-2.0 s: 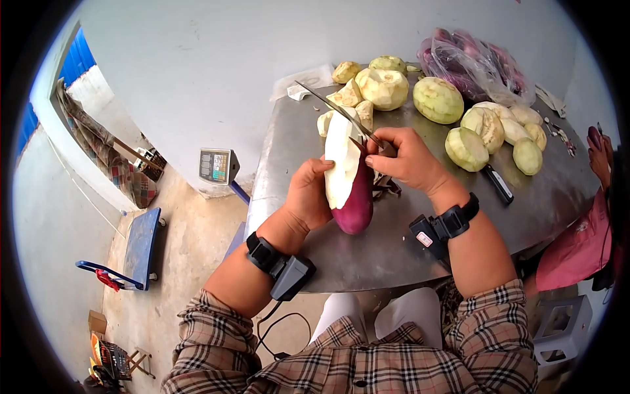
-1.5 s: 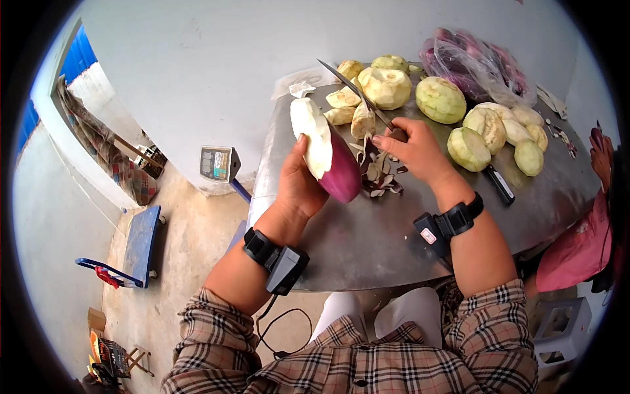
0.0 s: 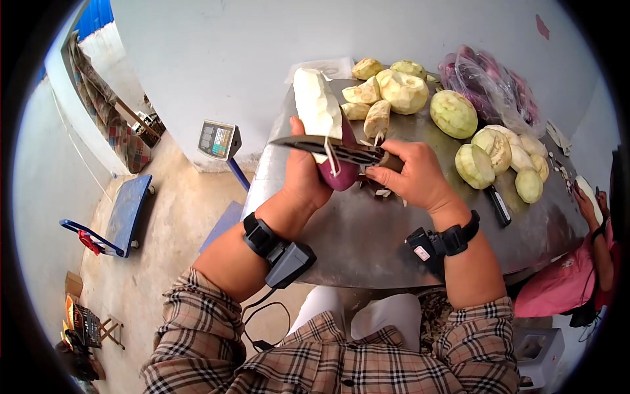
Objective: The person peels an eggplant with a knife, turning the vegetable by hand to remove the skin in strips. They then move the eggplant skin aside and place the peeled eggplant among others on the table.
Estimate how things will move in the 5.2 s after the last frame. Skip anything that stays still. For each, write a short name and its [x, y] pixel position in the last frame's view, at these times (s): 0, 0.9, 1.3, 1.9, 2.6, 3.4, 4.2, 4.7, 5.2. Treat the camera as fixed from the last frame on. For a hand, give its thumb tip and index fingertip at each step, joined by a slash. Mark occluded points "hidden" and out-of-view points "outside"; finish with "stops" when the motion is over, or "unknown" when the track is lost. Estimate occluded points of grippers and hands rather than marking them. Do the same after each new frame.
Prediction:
partly peeled purple eggplant: [324, 128] [319, 127] [329, 130] [322, 127] [326, 130] [334, 135] [335, 139] [341, 139] [351, 146]
knife with dark blade and brown handle: [340, 151] [332, 160] [344, 149] [333, 160] [342, 150] [330, 161] [363, 130] [349, 142] [348, 143]
broad strip of eggplant peel: hidden hidden hidden hidden hidden hidden [344, 142] [329, 158] [344, 262]
left hand: [289, 118]/[336, 114] [284, 117]/[329, 112] [292, 119]/[339, 114] [286, 117]/[330, 113] [292, 118]/[335, 112] [303, 125]/[337, 121] [302, 123]/[345, 122] [308, 122]/[350, 121] [322, 126]/[365, 132]
right hand: [366, 172]/[384, 159] [364, 180]/[384, 172] [373, 171]/[388, 162] [364, 182]/[383, 174] [372, 174]/[390, 162] [362, 181]/[385, 170] [387, 157]/[397, 146] [377, 170]/[395, 163] [378, 168]/[395, 156]

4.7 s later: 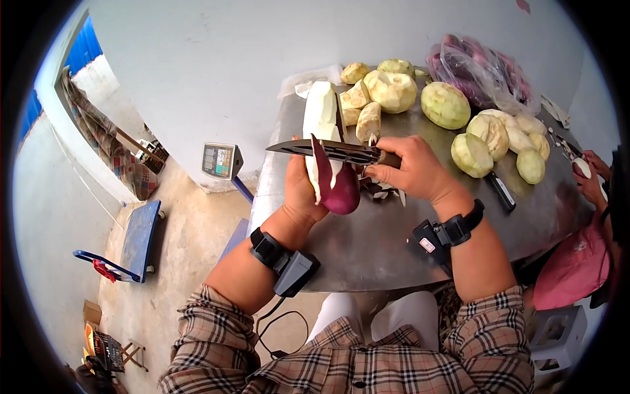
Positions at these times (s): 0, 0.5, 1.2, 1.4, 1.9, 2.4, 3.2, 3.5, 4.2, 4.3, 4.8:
partly peeled purple eggplant: [330, 148] [340, 154] [338, 161] [338, 159] [324, 151] [356, 145] [297, 146] [277, 148] [275, 146] [276, 147] [296, 145]
knife with dark blade and brown handle: [337, 151] [336, 152] [369, 116] [393, 94] [376, 117] [388, 118] [358, 113] [350, 151] [331, 227] [330, 226] [368, 111]
broad strip of eggplant peel: [322, 167] [348, 268] [348, 268] [348, 268] [348, 268] [348, 268] [348, 268] [348, 268] [366, 255] [366, 252] [391, 167]
left hand: [296, 137]/[337, 130] [309, 138]/[351, 139] [307, 135]/[355, 142] [306, 136]/[355, 141] [306, 135]/[333, 134] [367, 173]/[342, 134] [281, 130]/[294, 131] [252, 135]/[270, 134] [252, 138]/[264, 142] [253, 139]/[265, 143] [279, 130]/[296, 128]
right hand: [367, 174]/[386, 165] [367, 172]/[385, 157] [386, 142]/[399, 133] [403, 124]/[418, 129] [391, 146]/[407, 142] [395, 140]/[407, 118] [356, 163]/[357, 133] [344, 260]/[342, 206] [346, 264]/[338, 225] [346, 262]/[338, 225] [373, 154]/[379, 128]

